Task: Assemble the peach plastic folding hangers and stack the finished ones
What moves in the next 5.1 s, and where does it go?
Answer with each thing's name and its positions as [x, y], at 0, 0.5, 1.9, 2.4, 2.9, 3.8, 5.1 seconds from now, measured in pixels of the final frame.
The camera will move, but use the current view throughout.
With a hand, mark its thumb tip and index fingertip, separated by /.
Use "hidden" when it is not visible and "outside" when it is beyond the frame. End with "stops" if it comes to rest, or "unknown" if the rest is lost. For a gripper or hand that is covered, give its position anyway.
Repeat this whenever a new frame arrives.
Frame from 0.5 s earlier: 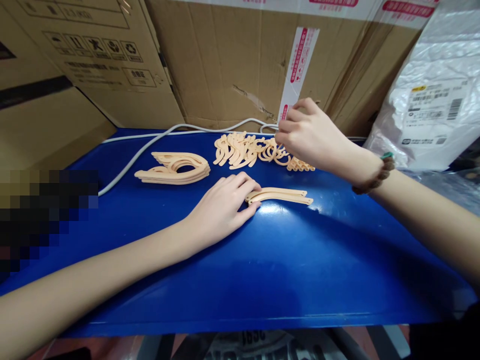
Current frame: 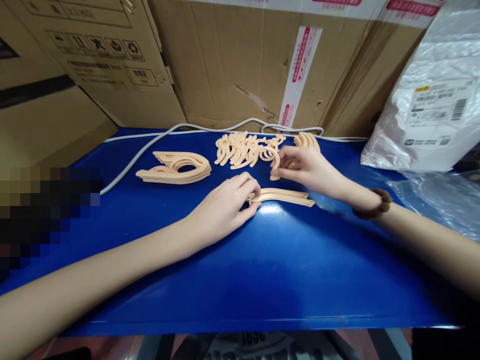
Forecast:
long curved peach hanger arm: [281, 198] [282, 202] [265, 187] [250, 171] [226, 182] [230, 185] [235, 185]
left hand: [260, 201]/[259, 201] [256, 207]/[258, 205] [248, 158]/[255, 163] [255, 171]/[250, 187] [258, 189]/[249, 194] [252, 188]/[247, 190] [256, 192]/[255, 189]
right hand: [273, 173]/[276, 171] [271, 181]/[271, 175] [271, 182]/[272, 173] [270, 181]/[269, 170] [272, 180]/[267, 167] [274, 173]/[276, 168] [277, 172]/[273, 158]

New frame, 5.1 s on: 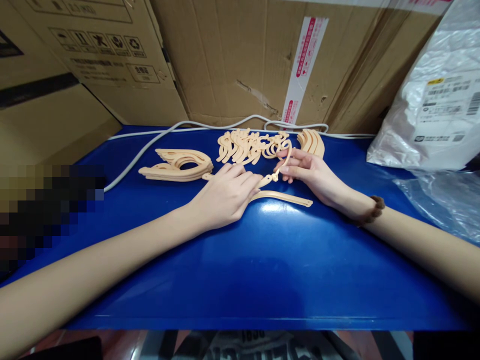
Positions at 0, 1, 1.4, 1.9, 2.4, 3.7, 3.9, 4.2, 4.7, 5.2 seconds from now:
left hand: [258, 190]/[257, 187] [254, 186]/[261, 179] [252, 187]/[261, 181] [253, 187]/[260, 182] [254, 188]/[261, 182] [258, 188]/[261, 178] [259, 187]/[260, 181] [260, 191]/[264, 182] stops
right hand: [280, 169]/[275, 156] [279, 172]/[270, 157] [280, 172]/[274, 157] [280, 172]/[277, 159] [278, 173]/[275, 160] [282, 170]/[279, 144] [281, 171]/[279, 145] [281, 174]/[277, 147] stops

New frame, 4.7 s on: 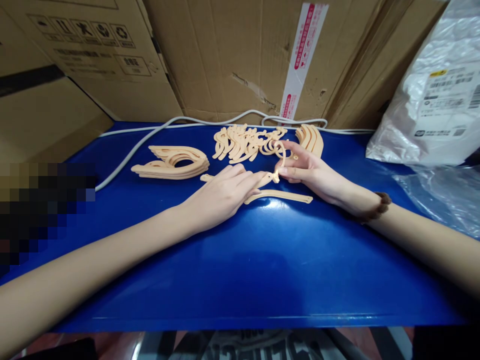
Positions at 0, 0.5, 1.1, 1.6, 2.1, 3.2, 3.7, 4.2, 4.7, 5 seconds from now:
peach plastic hanger hook: [283, 154] [284, 154] [285, 154] [286, 155] [289, 155] [287, 158] [278, 160] [269, 153] stops
long curved peach hanger arm: [237, 183] [236, 183] [236, 183] [237, 183] [237, 183] [237, 183] [242, 199] stops
left hand: [259, 190]/[265, 178] [258, 191]/[264, 177] [257, 190]/[263, 175] [255, 189]/[264, 178] [257, 190]/[262, 180] [259, 191]/[263, 183] [271, 189]/[265, 190] [274, 171]/[272, 171] [269, 172]/[266, 169] [270, 174]/[268, 172]
right hand: [279, 172]/[274, 144] [277, 170]/[275, 145] [277, 171]/[274, 146] [275, 171]/[274, 147] [276, 171]/[271, 143] [274, 174]/[269, 143] [270, 200]/[272, 182] [281, 195]/[277, 187] [286, 198]/[276, 194] [281, 196]/[278, 195]

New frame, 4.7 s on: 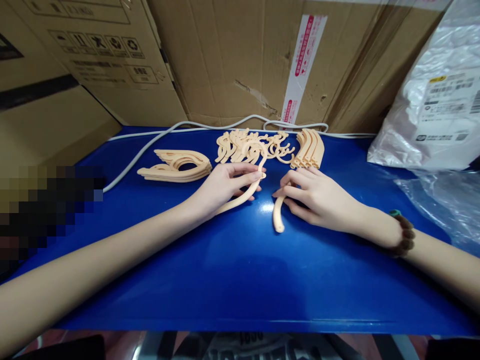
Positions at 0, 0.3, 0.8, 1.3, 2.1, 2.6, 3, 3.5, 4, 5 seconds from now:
peach plastic hanger hook: [265, 156] [267, 159] [266, 159] [266, 160] [272, 162] [272, 161] [270, 160] [271, 160] [270, 162] [267, 164]
long curved peach hanger arm: [280, 201] [282, 199] [287, 193] [288, 194] [288, 197] stops
left hand: [268, 175]/[266, 173] [269, 178]/[268, 175] [267, 177]/[268, 176] [267, 175]/[268, 177] [268, 187]/[267, 186] [268, 186]/[267, 185] [267, 185]/[265, 185] [266, 183]/[266, 183] [264, 183]/[267, 183] [267, 185]/[266, 190]
right hand: [285, 201]/[276, 197] [281, 199]/[278, 198] [284, 194]/[280, 188] [280, 197]/[278, 192] [280, 201]/[278, 196] [280, 201]/[278, 197] [280, 202]/[282, 199] stops

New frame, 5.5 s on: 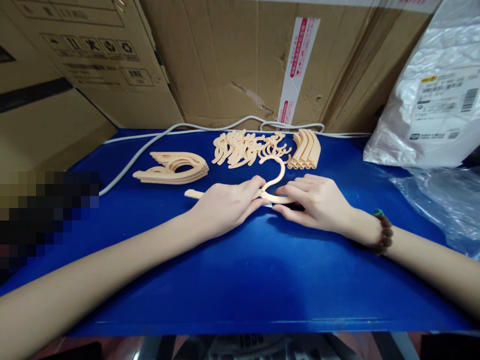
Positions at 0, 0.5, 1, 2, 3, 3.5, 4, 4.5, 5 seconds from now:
peach plastic hanger hook: [282, 167] [276, 164] [272, 169] [270, 167] [280, 168] [279, 184] [280, 180] [279, 170] [282, 175]
long curved peach hanger arm: [224, 200] [223, 198] [227, 198] [239, 202] [265, 206] [271, 197] [273, 195] [276, 194] [280, 197]
long curved peach hanger arm: [291, 200] [283, 161] [281, 166] [280, 161] [285, 158] [278, 177] [280, 175] [286, 162] [289, 169]
left hand: [265, 199]/[259, 191] [265, 196]/[251, 186] [267, 203]/[253, 194] [272, 211]/[264, 199] [271, 211]/[269, 196] [265, 200]/[264, 192] [260, 197]/[264, 190] [262, 198]/[260, 194] [263, 198]/[260, 196]
right hand: [276, 207]/[280, 199] [284, 197]/[276, 185] [282, 195]/[268, 175] [283, 195]/[278, 185] [294, 182]/[287, 180] [300, 180]/[284, 181] [278, 199]/[276, 194] [278, 200]/[278, 196] [279, 202]/[277, 198]

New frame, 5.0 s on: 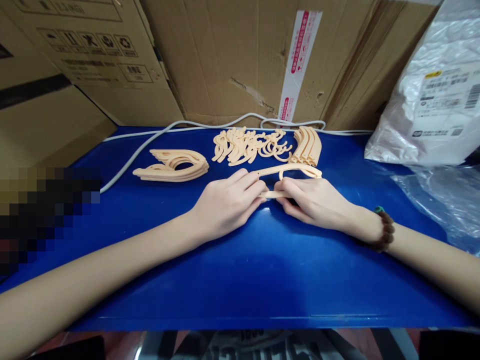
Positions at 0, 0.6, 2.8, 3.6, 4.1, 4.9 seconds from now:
peach plastic hanger hook: [282, 172] [281, 170] [280, 166] [281, 166] [284, 162] [280, 166]
long curved peach hanger arm: [281, 194] [284, 192] [284, 190] [285, 189] [287, 187] [285, 193]
long curved peach hanger arm: [289, 166] [288, 163] [286, 157] [288, 158] [292, 153] [288, 156]
short peach hanger extension piece: hidden hidden [253, 145] [240, 182] [247, 183] [248, 197]
left hand: [264, 196]/[260, 194] [269, 196]/[260, 188] [260, 126]/[259, 129] [253, 184]/[243, 183] [251, 186]/[248, 185] [259, 202]/[241, 198]
right hand: [279, 199]/[277, 196] [280, 198]/[276, 193] [279, 196]/[270, 189] [277, 198]/[269, 186] [279, 194]/[269, 182] [280, 197]/[268, 188]

